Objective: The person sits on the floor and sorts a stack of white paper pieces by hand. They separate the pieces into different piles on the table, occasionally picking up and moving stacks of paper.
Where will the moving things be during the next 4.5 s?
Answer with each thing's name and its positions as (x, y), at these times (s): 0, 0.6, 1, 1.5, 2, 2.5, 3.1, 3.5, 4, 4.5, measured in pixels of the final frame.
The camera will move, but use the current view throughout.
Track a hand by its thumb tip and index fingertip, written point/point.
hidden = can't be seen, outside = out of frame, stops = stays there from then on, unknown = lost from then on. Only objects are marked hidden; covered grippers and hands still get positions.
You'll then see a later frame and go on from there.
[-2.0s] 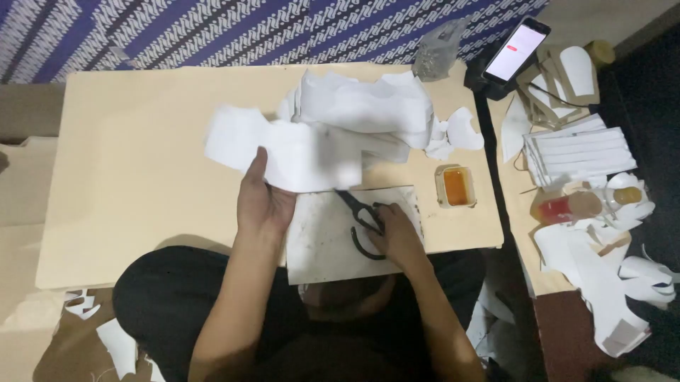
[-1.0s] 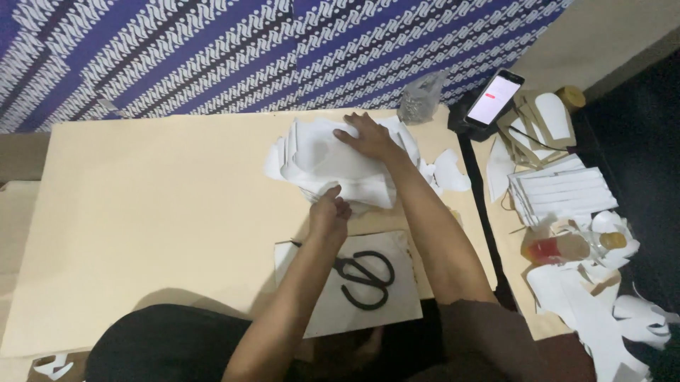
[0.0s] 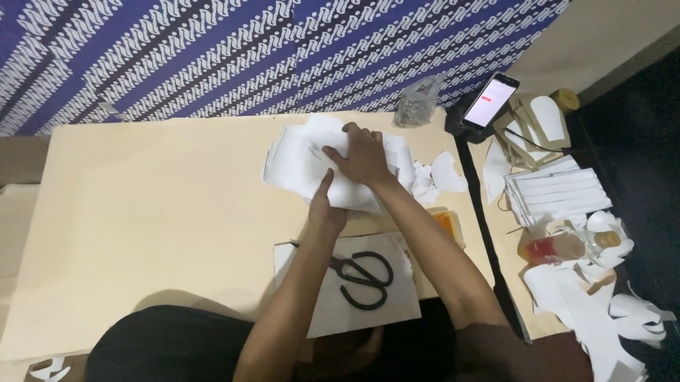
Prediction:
stack of long wavy white paper pieces: (331, 164) (305, 183) (311, 187) (273, 218) (285, 244) (287, 289) (253, 272) (251, 267) (240, 274) (242, 270)
stack of curved white paper pieces: hidden (351, 167) (344, 169) (336, 171) (344, 174) stops
left hand: (329, 166)/(338, 171) (296, 183)/(326, 171) (299, 180)/(325, 171) (253, 216)/(288, 180) (284, 234)/(282, 222) (282, 308)/(301, 259) (301, 309)/(297, 269) (297, 300)/(287, 259) (297, 312)/(273, 263) (287, 315)/(270, 262)
right hand: (325, 149)/(344, 132) (311, 225)/(308, 171) (318, 218)/(331, 162) (370, 174)/(370, 153) (325, 229)/(334, 211) (309, 304)/(323, 258) (316, 308)/(349, 249) (336, 290)/(351, 263) (339, 291)/(349, 261) (350, 283)/(354, 258)

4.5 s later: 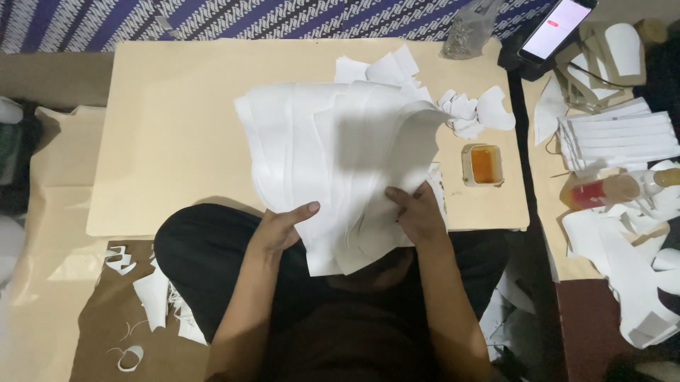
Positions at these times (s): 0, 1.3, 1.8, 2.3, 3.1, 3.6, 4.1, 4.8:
stack of long wavy white paper pieces: (285, 159) (281, 156) (284, 166) (227, 115) (196, 61) (191, 81) stops
stack of long wavy white paper pieces: hidden (373, 176) (353, 159) (348, 136) (347, 129) (313, 135) (320, 123) (308, 125)
left hand: (322, 210)/(308, 167) (305, 205)/(295, 157) (312, 182)/(281, 140) (237, 105)/(205, 72) (208, 84)/(178, 54) (305, 118)/(322, 136) (297, 149)/(285, 114) (226, 104)/(271, 99)
right hand: (382, 187)/(388, 167) (374, 196)/(380, 154) (345, 167)/(359, 143) (347, 127)/(358, 124) (353, 157)/(357, 115) (309, 136)/(323, 123) (342, 136)/(347, 135) (334, 140)/(347, 123)

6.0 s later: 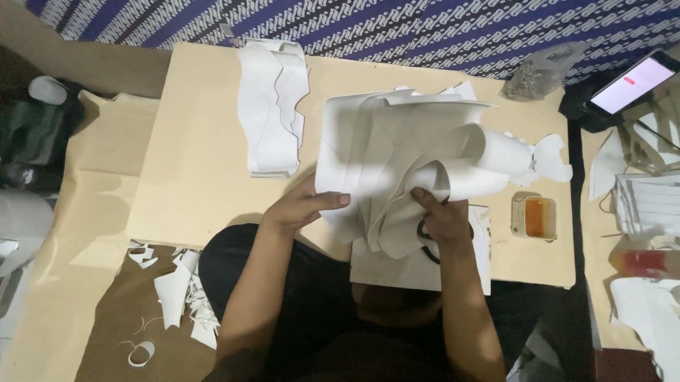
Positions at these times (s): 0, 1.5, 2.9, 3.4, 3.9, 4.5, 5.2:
stack of long wavy white paper pieces: (395, 168) (396, 166) (334, 109) stops
stack of curved white paper pieces: (460, 126) (460, 126) (460, 126) (465, 126) (469, 128) (533, 318) outside
left hand: (345, 199)/(357, 162) (365, 208)/(362, 152) (337, 88)/(295, 84) (406, 115)/(379, 122) (411, 141)/(403, 139) (397, 218)/(396, 200) (389, 234)/(374, 205)
right hand: (419, 193)/(425, 175) (422, 176)/(421, 152) (349, 157)/(361, 147) (469, 121)/(493, 119) (437, 150)/(482, 111) (443, 246)/(496, 207) (494, 254)/(506, 255)

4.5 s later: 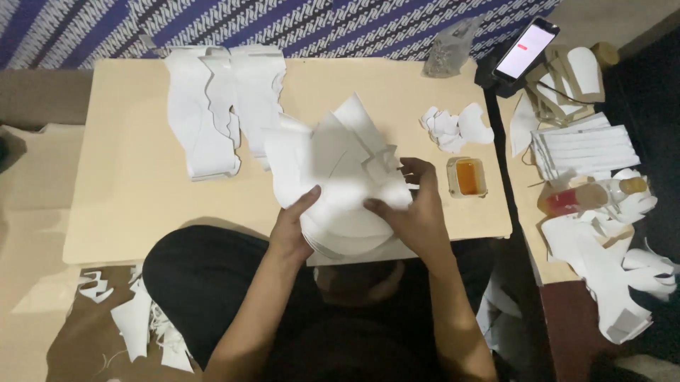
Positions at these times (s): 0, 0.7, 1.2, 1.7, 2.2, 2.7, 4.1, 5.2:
stack of curved white paper pieces: (338, 186) (332, 204) (321, 210) (327, 206) (326, 200) (315, 198) (270, 200) (293, 196)
small bunch of notched white paper pieces: hidden hidden (383, 169) (380, 173) (370, 182) (453, 146) (373, 174) (373, 174)
left hand: (320, 186)/(324, 174) (316, 203)/(304, 183) (305, 207)/(301, 189) (311, 202)/(303, 184) (307, 198)/(303, 178) (305, 202)/(291, 180) (255, 196)/(239, 180) (287, 208)/(271, 184)
right hand: (362, 203)/(407, 162) (407, 201)/(415, 199) (424, 183)/(443, 179) (418, 182)/(424, 173) (405, 175)/(416, 174) (501, 151)/(505, 147) (421, 155)/(446, 141) (442, 144)/(429, 145)

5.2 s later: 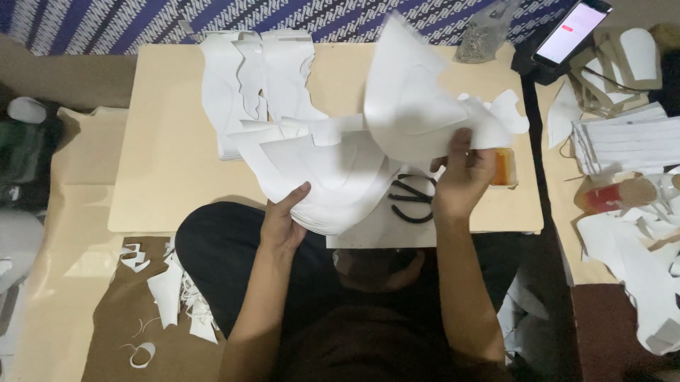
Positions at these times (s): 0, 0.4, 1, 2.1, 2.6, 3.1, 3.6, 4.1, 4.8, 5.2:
stack of curved white paper pieces: (317, 175) (317, 180) (314, 175) (299, 178) (325, 185) (316, 186) (316, 181) (326, 192) (306, 184) (303, 179)
curved notched white paper pieces: (420, 101) (387, 133) (398, 116) (411, 34) (377, 83) stops
curved notched white paper piece: hidden hidden hidden hidden hidden (406, 101) (330, 161) (358, 148) (420, 97) (419, 103)
left hand: (310, 186)/(296, 163) (319, 182)/(304, 160) (294, 176)/(292, 164) (281, 188)/(278, 167) (316, 190)/(298, 173) (312, 199)/(296, 169) (307, 196)/(300, 167) (318, 213)/(306, 172) (309, 209)/(297, 174) (301, 202)/(289, 171)
right hand: (470, 122)/(457, 124) (415, 143)/(426, 130) (419, 120)/(422, 113) (426, 58)/(447, 46) (339, 161)/(360, 136) (449, 116)/(462, 108) (343, 169)/(379, 136) (397, 142)/(403, 132) (450, 119)/(450, 104) (454, 122)/(463, 101)

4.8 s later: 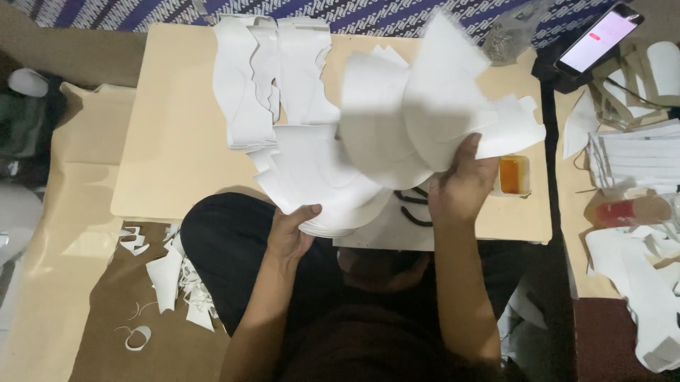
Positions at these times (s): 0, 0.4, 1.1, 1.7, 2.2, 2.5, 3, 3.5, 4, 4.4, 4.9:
stack of curved white paper pieces: (319, 180) (316, 175) (318, 176) (318, 181) (320, 180) (323, 178) (324, 201) (325, 203) (321, 205) (317, 210) (307, 211)
curved notched white paper piece: (452, 101) (448, 108) (390, 134) (412, 121) (399, 143) (387, 157) (352, 179) (328, 68) (311, 87) stops
curved notched white paper piece: hidden hidden hidden hidden hidden hidden hidden hidden (329, 191) (334, 185) (360, 163)
left hand: (321, 206)/(310, 170) (313, 199)/(302, 165) (320, 190)/(310, 161) (315, 194)/(305, 163) (314, 194)/(305, 164) (317, 190)/(306, 164) (309, 206)/(316, 201) (305, 202)/(317, 200) (307, 203)/(314, 201) (302, 213)/(306, 203) (308, 198)/(296, 189)
right hand: (478, 126)/(479, 110) (481, 129)/(491, 108) (427, 150)/(436, 123) (450, 142)/(438, 118) (439, 155)/(434, 131) (386, 167)/(416, 133) (370, 176)/(373, 167) (353, 82)/(360, 74) (340, 205)/(362, 171) (358, 192)/(369, 179) (398, 176)/(404, 158)

